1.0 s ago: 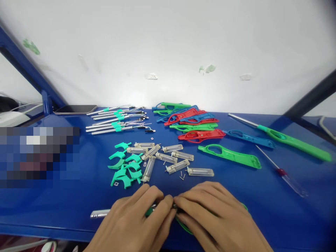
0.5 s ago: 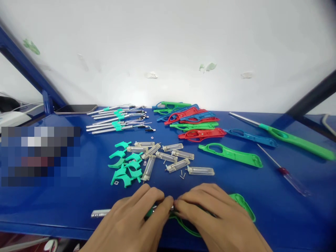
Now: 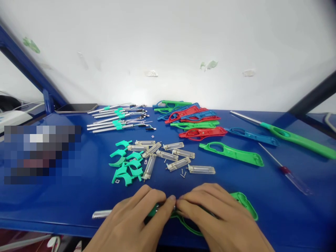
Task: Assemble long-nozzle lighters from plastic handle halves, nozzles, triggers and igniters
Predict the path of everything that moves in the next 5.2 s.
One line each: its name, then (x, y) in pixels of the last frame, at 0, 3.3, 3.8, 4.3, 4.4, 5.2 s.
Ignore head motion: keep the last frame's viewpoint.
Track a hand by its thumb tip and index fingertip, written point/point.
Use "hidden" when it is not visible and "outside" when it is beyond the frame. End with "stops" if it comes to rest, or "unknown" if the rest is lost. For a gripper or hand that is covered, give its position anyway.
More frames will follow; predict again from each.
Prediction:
green lighter handle half with metal nozzle: (180, 216) (184, 209) stops
clear plastic gas tank: (202, 169) (202, 169) (201, 169) (211, 168) (211, 169) (209, 171)
right hand: (189, 224)/(175, 210) (213, 212)/(202, 201) (222, 180)/(203, 170) (229, 174)/(212, 168) (229, 173)/(212, 168) (223, 179)/(208, 167)

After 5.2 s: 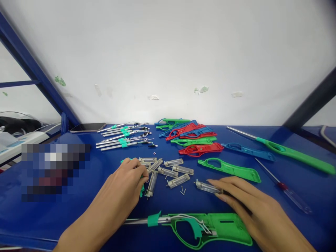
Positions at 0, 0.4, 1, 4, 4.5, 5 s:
green lighter handle half with metal nozzle: (185, 227) (185, 227) (185, 227) (185, 227) (185, 227) (193, 227)
small metal valve lever: (146, 177) (146, 177) (147, 175) (172, 216) hidden hidden
left hand: (141, 174)/(144, 183) (141, 171)/(143, 179) (140, 174)/(145, 178) (175, 203)/(141, 232) (178, 202)/(171, 211) (184, 219)/(194, 209)

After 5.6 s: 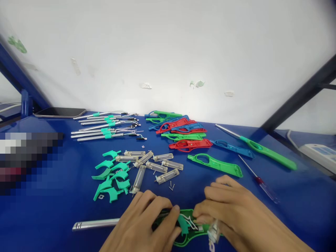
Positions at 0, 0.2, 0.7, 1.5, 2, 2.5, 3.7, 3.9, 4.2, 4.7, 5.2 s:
clear plastic gas tank: (215, 231) (214, 231) (204, 224) (202, 237) (207, 220) (208, 209) (202, 209) (202, 209) (202, 210) (200, 211) (202, 209)
small metal valve lever: (212, 246) (210, 247) (199, 239) (196, 249) (201, 232) (197, 210) (192, 211) stops
left hand: (170, 220)/(180, 208) (172, 222)/(180, 209) (173, 221)/(180, 213) (170, 222)/(179, 210) (175, 210)/(181, 210) (173, 209)/(186, 206) (177, 213)/(188, 214) (177, 213)/(189, 214) (177, 214)/(190, 214) (181, 213)/(190, 213) (178, 213)/(188, 213)
right hand: (212, 215)/(198, 223) (206, 207)/(200, 224) (199, 203)/(199, 222) (207, 203)/(197, 223) (197, 210)/(190, 206) (201, 212)/(200, 209) (201, 216)/(193, 204) (201, 217)/(191, 203) (203, 218)/(191, 200) (212, 222)/(194, 208) (204, 216)/(194, 199)

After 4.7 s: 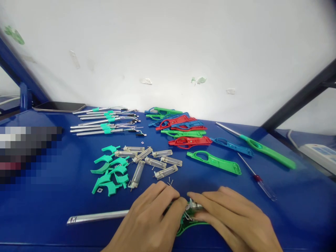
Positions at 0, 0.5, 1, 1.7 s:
right hand: (209, 217)/(191, 203) (201, 211)/(192, 195) (209, 216)/(192, 200) (206, 218)/(188, 198)

